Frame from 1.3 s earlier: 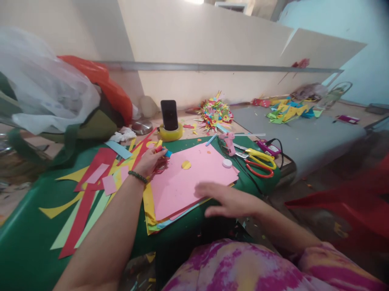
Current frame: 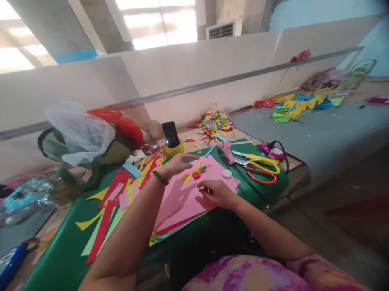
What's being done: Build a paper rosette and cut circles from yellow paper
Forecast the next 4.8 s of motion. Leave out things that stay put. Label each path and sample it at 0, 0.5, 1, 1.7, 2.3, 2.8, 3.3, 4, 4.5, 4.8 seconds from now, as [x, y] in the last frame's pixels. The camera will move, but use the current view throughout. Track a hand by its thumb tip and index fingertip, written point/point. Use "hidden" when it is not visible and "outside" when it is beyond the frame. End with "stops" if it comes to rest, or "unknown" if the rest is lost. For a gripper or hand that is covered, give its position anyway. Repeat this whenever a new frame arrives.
red paper scrap with circular cutouts: [152, 169] [152, 169] [152, 169] [154, 174] [182, 185] [183, 193] [183, 195] [174, 197] [172, 196] [171, 197]
white bottle cap: [227, 174] [227, 174] [227, 174] [227, 174] [227, 174] [227, 174] [225, 173] [181, 200] stops
left hand: [195, 166]/[200, 160] [210, 224]/[211, 237] [226, 248]/[219, 241] [147, 188]/[149, 189] [172, 195]/[176, 190] [192, 215]/[186, 206] [192, 225]/[184, 209] [189, 223]/[184, 212] [187, 224]/[182, 212] [183, 225]/[183, 216]
right hand: [202, 190]/[197, 189] [232, 232]/[209, 205] [223, 274]/[211, 272] [230, 218]/[224, 217] [238, 216]/[231, 215] [230, 180]/[228, 178] [221, 177]/[222, 173] [183, 203]/[182, 202] [182, 207]/[178, 203] [182, 207]/[179, 203]

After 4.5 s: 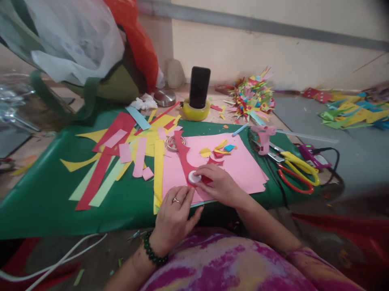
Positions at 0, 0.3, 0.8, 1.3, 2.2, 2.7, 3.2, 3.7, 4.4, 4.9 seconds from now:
red paper scrap with circular cutouts: [188, 168] [187, 169] [187, 168] [192, 163] [207, 169] [205, 169] [212, 174] [201, 173] stops
light blue pen: [241, 129] [241, 129] [241, 129] [241, 129] [241, 129] [241, 129] [232, 145] [216, 173] [210, 178] [252, 160]
left hand: [197, 203]/[195, 189] [193, 203]/[197, 194] [193, 202]/[197, 192] [205, 204]/[199, 181] [203, 195]/[194, 179] [199, 194]/[192, 179] [204, 190]/[198, 179] [204, 189]/[193, 179] [190, 190]/[189, 190] [188, 192]/[188, 186]
right hand: [194, 182]/[191, 177] [194, 182]/[192, 177] [193, 184]/[191, 179] [196, 181]/[193, 180] [281, 167]/[277, 169] [269, 155]/[262, 158] [229, 128]/[230, 125] [227, 170]/[224, 160] [205, 184]/[201, 185] [249, 154]/[241, 158]

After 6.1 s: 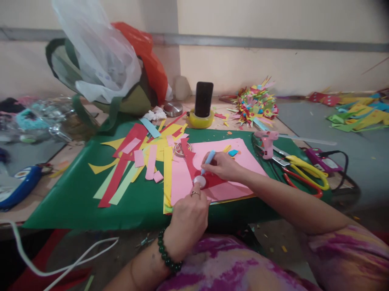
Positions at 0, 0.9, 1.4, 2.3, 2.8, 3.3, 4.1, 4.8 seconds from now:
red paper scrap with circular cutouts: [194, 169] [219, 184] [219, 184] [198, 171] [201, 177] [201, 177] [203, 171] [201, 175]
white bottle cap: [200, 182] [196, 186] [198, 184] [201, 182] [215, 174] [213, 177] stops
light blue pen: [208, 162] [201, 205] [199, 202] [210, 169] [227, 165] [222, 167] [226, 171] [224, 161]
left hand: [203, 200]/[200, 200] [214, 183]/[200, 189] [209, 182]/[209, 189] [196, 192]/[192, 197] [196, 201]/[196, 202] [196, 201]/[196, 201] [212, 192]/[210, 197] [220, 192]/[216, 188]
right hand: [201, 166]/[204, 170] [201, 200]/[193, 201] [198, 196]/[192, 198] [200, 185]/[202, 174] [214, 176]/[216, 170] [212, 179]/[213, 173] [216, 179]/[218, 170] [216, 156]/[222, 165]

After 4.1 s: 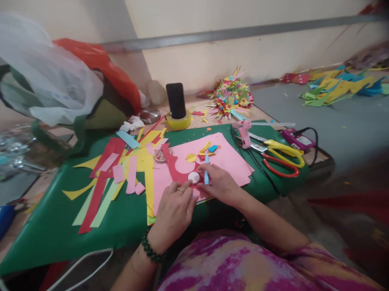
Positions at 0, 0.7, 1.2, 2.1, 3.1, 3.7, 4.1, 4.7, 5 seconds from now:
red paper scrap with circular cutouts: [181, 175] [182, 179] [179, 179] [171, 167] [187, 190] [190, 183] [189, 185] [188, 187] [182, 186]
light blue pen: [207, 170] [197, 162] [184, 164] [214, 188] [233, 175] [218, 183] [209, 196] [217, 186] [230, 176]
left hand: [194, 194]/[193, 199] [203, 192]/[201, 188] [200, 196]/[201, 192] [196, 184]/[189, 191] [198, 179]/[187, 188] [197, 180]/[190, 186] [197, 181]/[189, 189] [197, 180]/[183, 189] [188, 173]/[186, 175]
right hand: [197, 180]/[198, 171] [185, 159]/[196, 166] [174, 162]/[187, 167] [204, 185]/[206, 189] [222, 172]/[222, 176] [209, 177]/[212, 184] [201, 190]/[202, 195] [209, 180]/[210, 187] [223, 171]/[222, 178]

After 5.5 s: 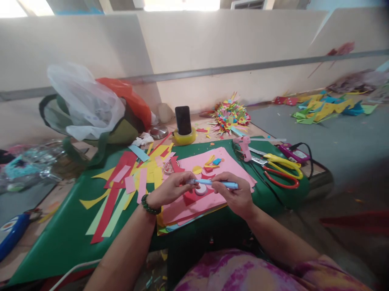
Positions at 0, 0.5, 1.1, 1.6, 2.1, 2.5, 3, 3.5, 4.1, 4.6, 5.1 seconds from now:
red paper scrap with circular cutouts: [192, 195] [192, 195] [192, 195] [192, 195] [192, 195] [192, 195] [192, 195] [193, 188] [195, 174] [208, 136] [206, 144]
light blue pen: [216, 184] [212, 181] [215, 183] [216, 195] [193, 204] [235, 161] [203, 184] [236, 170] [233, 178] stops
left hand: [198, 185]/[196, 187] [194, 184]/[197, 186] [199, 186]/[198, 189] [198, 193]/[213, 179] [173, 182]/[202, 169] [199, 185]/[194, 173] [189, 177]/[192, 171] [182, 174]/[173, 157] [184, 161]/[177, 153] [194, 128]/[188, 127] unknown
right hand: [211, 182]/[210, 184] [207, 182]/[208, 181] [209, 183]/[213, 186] [210, 197]/[213, 198] [197, 206]/[189, 204] [241, 172]/[236, 167] [201, 190]/[198, 176] [234, 173]/[232, 164] [236, 180]/[231, 171] [236, 179]/[230, 172] [232, 180]/[230, 174]

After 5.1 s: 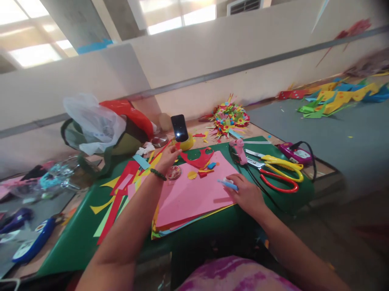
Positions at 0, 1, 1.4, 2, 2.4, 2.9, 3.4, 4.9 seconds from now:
red paper scrap with circular cutouts: [197, 151] [198, 162] stops
light blue pen: [229, 184] [231, 182] [230, 182] [229, 181] [231, 177] [231, 193] [207, 204] [184, 196]
wide red paper rectangle: [128, 172] [128, 172] [116, 179] [113, 182] [71, 158] [175, 188] [185, 198] [168, 208]
right hand: [227, 185]/[226, 179] [223, 181]/[222, 178] [223, 182]/[221, 179] [223, 182]/[222, 178] [225, 175]/[222, 173] [223, 187]/[217, 188] [215, 200]/[203, 197] [179, 199]/[177, 183]

